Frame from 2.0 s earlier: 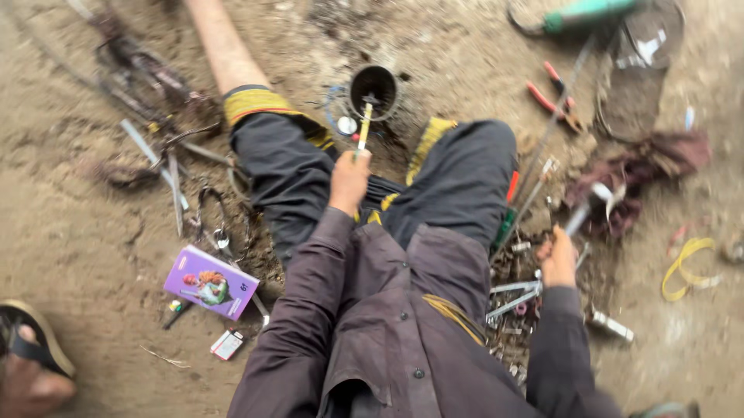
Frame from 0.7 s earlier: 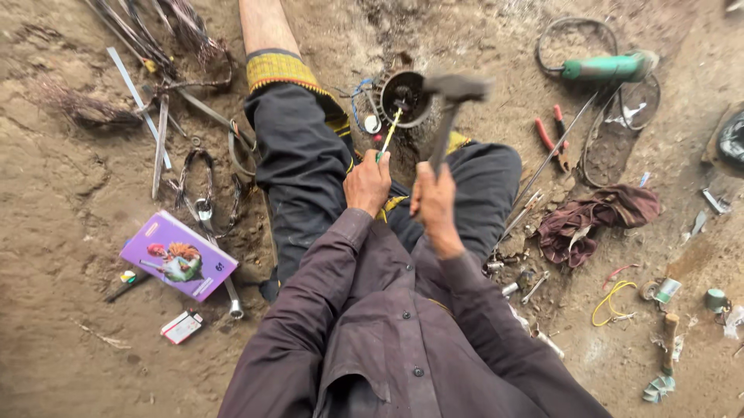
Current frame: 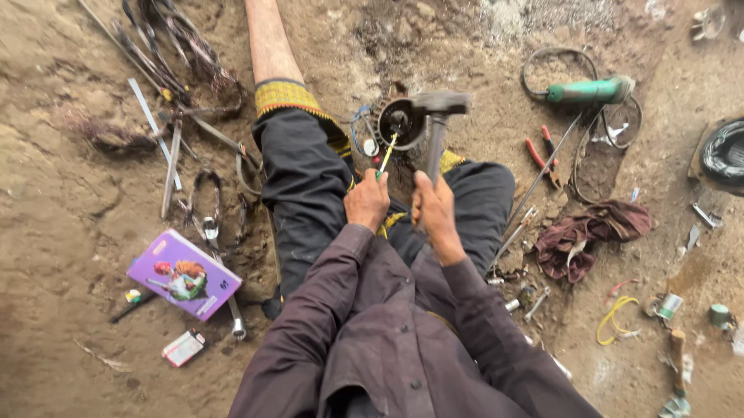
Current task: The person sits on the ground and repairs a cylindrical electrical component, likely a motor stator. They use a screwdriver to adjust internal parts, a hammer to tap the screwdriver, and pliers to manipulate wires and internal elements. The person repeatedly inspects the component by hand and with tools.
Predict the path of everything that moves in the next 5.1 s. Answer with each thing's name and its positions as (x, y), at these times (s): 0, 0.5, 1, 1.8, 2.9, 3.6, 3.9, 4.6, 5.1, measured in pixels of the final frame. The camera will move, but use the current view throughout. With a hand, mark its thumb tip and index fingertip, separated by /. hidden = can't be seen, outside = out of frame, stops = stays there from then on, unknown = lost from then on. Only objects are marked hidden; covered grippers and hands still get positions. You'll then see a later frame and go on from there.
metal hammer: (437, 130) (444, 134) (424, 139) (449, 156) (447, 139) (429, 156) (414, 160) (532, 194) (579, 257)
left hand: (385, 174)/(376, 178) (391, 177)/(379, 179) (391, 176)/(380, 171) (387, 175)/(378, 180) (390, 173)/(384, 172) (390, 177)/(384, 174) (389, 179)/(384, 179) (419, 179)/(407, 182) (435, 206)/(422, 203)
right hand: (421, 174)/(421, 187) (425, 186)/(426, 194) (431, 196)/(441, 189) (444, 202)/(440, 208) (432, 180)/(430, 186) (423, 201)/(427, 201) (409, 199)/(417, 202) (520, 226)/(510, 229) (564, 268)/(553, 272)

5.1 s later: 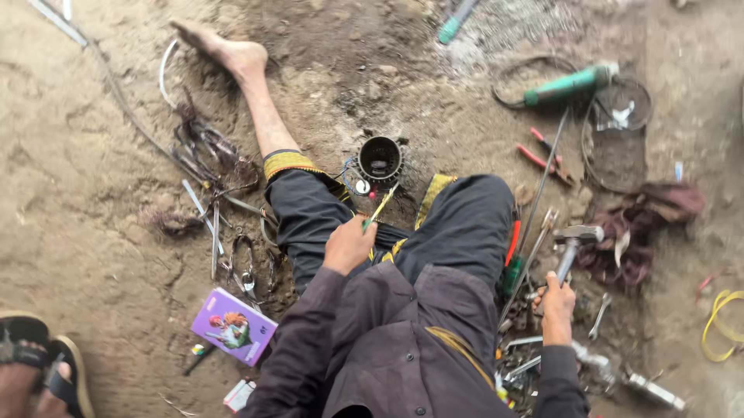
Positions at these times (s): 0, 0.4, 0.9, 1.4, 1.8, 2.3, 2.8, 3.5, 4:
green-handled screwdriver with yellow shaft: (380, 208) (439, 222) (565, 267) (562, 277) stops
metal hammer: (570, 253) (505, 249) stops
large orange-handled cutting pliers: (514, 236) (514, 236) (514, 236) (512, 220) (527, 212) (411, 207) (405, 195) stops
left hand: (372, 226)/(366, 227) (457, 247)/(450, 226) (392, 169)/(360, 170) (389, 152)/(367, 137) (385, 134)/(406, 123) (383, 208)/(392, 207) (380, 209)/(386, 203) (369, 214)/(375, 206) (373, 212)/(378, 202)
right hand: (549, 267)/(542, 274) (520, 251)/(517, 244) (596, 247)/(599, 248) (521, 201)/(529, 208) (521, 190)/(516, 192) (409, 191)/(401, 201) (368, 184)/(373, 192) (358, 184)/(365, 193) (357, 186)/(368, 193)

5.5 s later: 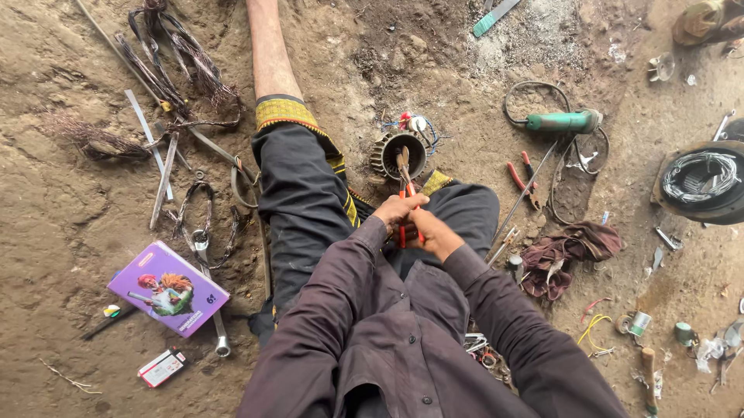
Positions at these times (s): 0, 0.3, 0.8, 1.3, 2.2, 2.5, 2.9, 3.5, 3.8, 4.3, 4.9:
large orange-handled cutting pliers: (406, 186) (404, 182) (402, 194) (392, 215) (435, 211) (451, 219) (470, 217) (432, 213) (439, 193) (423, 168) (422, 169)
left hand: (434, 193)/(427, 204) (428, 190)/(423, 199) (427, 199)/(419, 212) (420, 226)/(412, 229) (393, 141)/(376, 124) (404, 117)/(401, 112) (424, 136)/(435, 108) (390, 203)/(389, 197) (389, 200)/(393, 198) (370, 189)/(377, 188) (369, 191)/(376, 190)
right hand: (396, 208)/(386, 212) (401, 198)/(388, 208) (397, 207)/(383, 217) (387, 211)/(376, 217) (434, 239)/(413, 244) (450, 252)/(429, 254) (469, 252)/(450, 250) (440, 244)/(424, 253) (451, 209)/(449, 225) (441, 177)/(446, 186) (434, 177)/(444, 187)

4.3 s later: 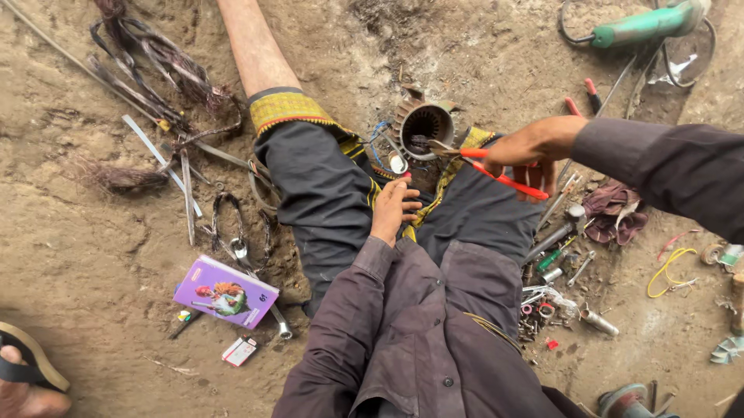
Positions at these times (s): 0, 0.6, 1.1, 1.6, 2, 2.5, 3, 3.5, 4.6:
large orange-handled cutting pliers: (465, 156) (463, 158) (455, 168) (440, 182) (438, 182) (442, 202) (442, 190) (436, 200) (438, 171)
left hand: (401, 184)/(410, 177) (401, 186)/(409, 179) (402, 186)/(410, 179) (435, 225)/(433, 210) (424, 209)/(447, 210) (426, 208)/(463, 210) (472, 204)/(471, 211) (466, 226)/(459, 226) (457, 180)/(458, 199)
right hand: (489, 170)/(497, 172) (481, 171)/(494, 174) (465, 192)/(473, 200) (443, 210)/(435, 215) (436, 208)/(434, 218) (435, 224)/(440, 210) (446, 218)/(435, 225) (441, 227)/(436, 231) (444, 210)/(431, 215)

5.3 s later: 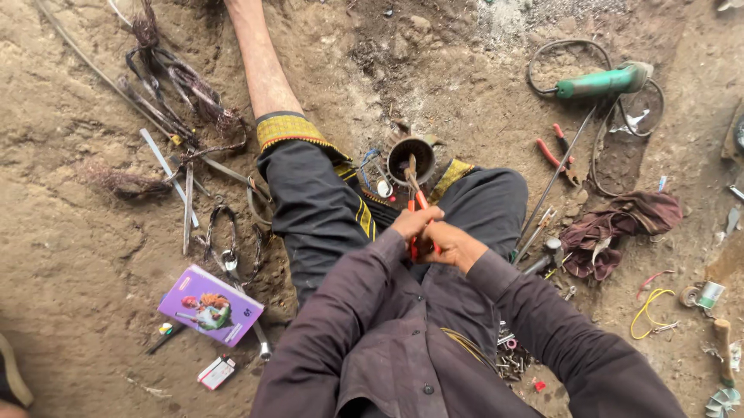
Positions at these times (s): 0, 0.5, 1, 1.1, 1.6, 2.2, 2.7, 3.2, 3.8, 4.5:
right hand: (409, 231)/(397, 231) (415, 224)/(400, 233) (413, 230)/(400, 238) (413, 230)/(400, 239) (413, 228)/(399, 235) (414, 229)/(401, 233) (412, 232)/(402, 241) (414, 225)/(403, 233) (421, 223)/(411, 227) (422, 217)/(408, 230)

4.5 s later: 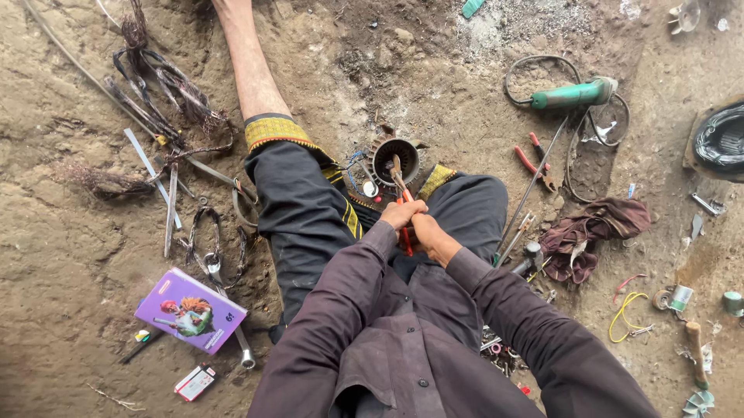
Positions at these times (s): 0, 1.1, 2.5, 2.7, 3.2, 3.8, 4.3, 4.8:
large orange-handled cutting pliers: (401, 189) (403, 201) (401, 199) (400, 199) (411, 188) (405, 193) (421, 193) (410, 191)
left hand: (428, 203)/(423, 208) (430, 199)/(420, 203) (410, 201)/(405, 208) (396, 194)/(383, 201) (403, 184)/(385, 198) (398, 199)/(392, 204) (407, 205)/(403, 211) (410, 205)/(403, 199)
right hand: (405, 211)/(391, 224) (398, 217)/(392, 213) (386, 217)/(407, 212) (406, 204)/(392, 215) (423, 197)/(411, 217) (416, 204)/(407, 223) (433, 209)/(426, 226) (420, 202)/(403, 210)

